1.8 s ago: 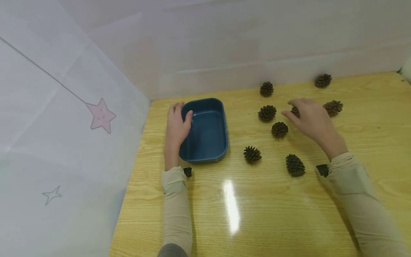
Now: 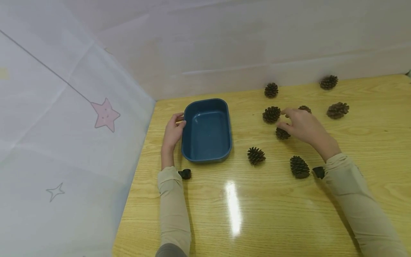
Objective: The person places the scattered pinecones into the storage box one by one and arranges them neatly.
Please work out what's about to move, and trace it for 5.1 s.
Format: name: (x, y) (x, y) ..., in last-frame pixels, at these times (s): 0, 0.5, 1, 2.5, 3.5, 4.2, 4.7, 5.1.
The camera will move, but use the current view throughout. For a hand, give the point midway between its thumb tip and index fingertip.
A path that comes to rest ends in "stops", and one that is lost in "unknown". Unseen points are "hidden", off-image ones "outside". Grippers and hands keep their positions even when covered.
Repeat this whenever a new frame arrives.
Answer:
small round brown pinecone: (283, 133) (283, 133) (283, 131) (282, 132) (280, 126) (275, 121) (271, 120) (267, 118)
right hand: (273, 120) (271, 125) (270, 128) (277, 135) (270, 127) (264, 122) (260, 119) (255, 118)

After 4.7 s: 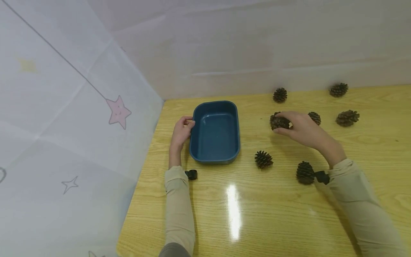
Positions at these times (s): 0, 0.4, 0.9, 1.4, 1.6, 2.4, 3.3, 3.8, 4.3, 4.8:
small round brown pinecone: (280, 124) (276, 122) (268, 120) (259, 119) (256, 119) (248, 121) (240, 127) (236, 131) (233, 136) (231, 139)
long dark pinecone: (305, 172) (300, 172) (294, 170) (288, 169) (286, 168) (285, 168) (283, 169) hidden hidden hidden
right hand: (269, 123) (265, 121) (257, 119) (248, 119) (246, 119) (237, 121) (229, 127) (225, 132) (222, 137) (220, 140)

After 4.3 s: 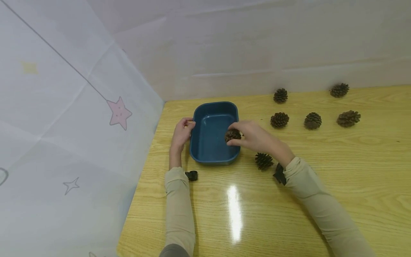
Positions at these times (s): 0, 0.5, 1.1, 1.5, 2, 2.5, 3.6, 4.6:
small round brown pinecone: (233, 136) (231, 140) (229, 145) (228, 146) (227, 148) (227, 151) stops
right hand: (223, 138) (220, 140) (217, 146) (216, 148) (216, 150) (217, 151) (226, 137) (274, 108)

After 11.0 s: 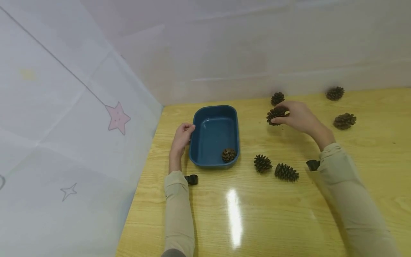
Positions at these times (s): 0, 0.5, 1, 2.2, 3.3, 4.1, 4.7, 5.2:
dark brown pinecone: (276, 116) (266, 116) (255, 115) (247, 115) (240, 118) (237, 120) (234, 121) (233, 123)
right hand: (267, 114) (257, 115) (247, 114) (239, 114) (231, 118) (227, 120) (225, 122) (223, 123)

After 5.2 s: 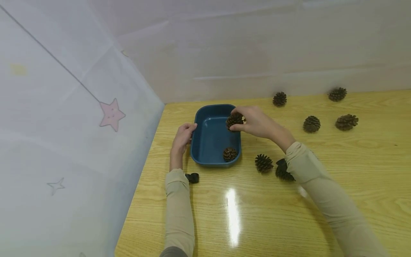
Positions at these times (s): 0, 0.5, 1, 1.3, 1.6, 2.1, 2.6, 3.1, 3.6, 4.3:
dark brown pinecone: (234, 122) (233, 124) (231, 126) (230, 128) (230, 129) (229, 130) (229, 132) (230, 134) stops
right hand: (225, 122) (223, 124) (221, 126) (220, 128) (219, 130) (219, 131) (219, 133) (219, 135) stops

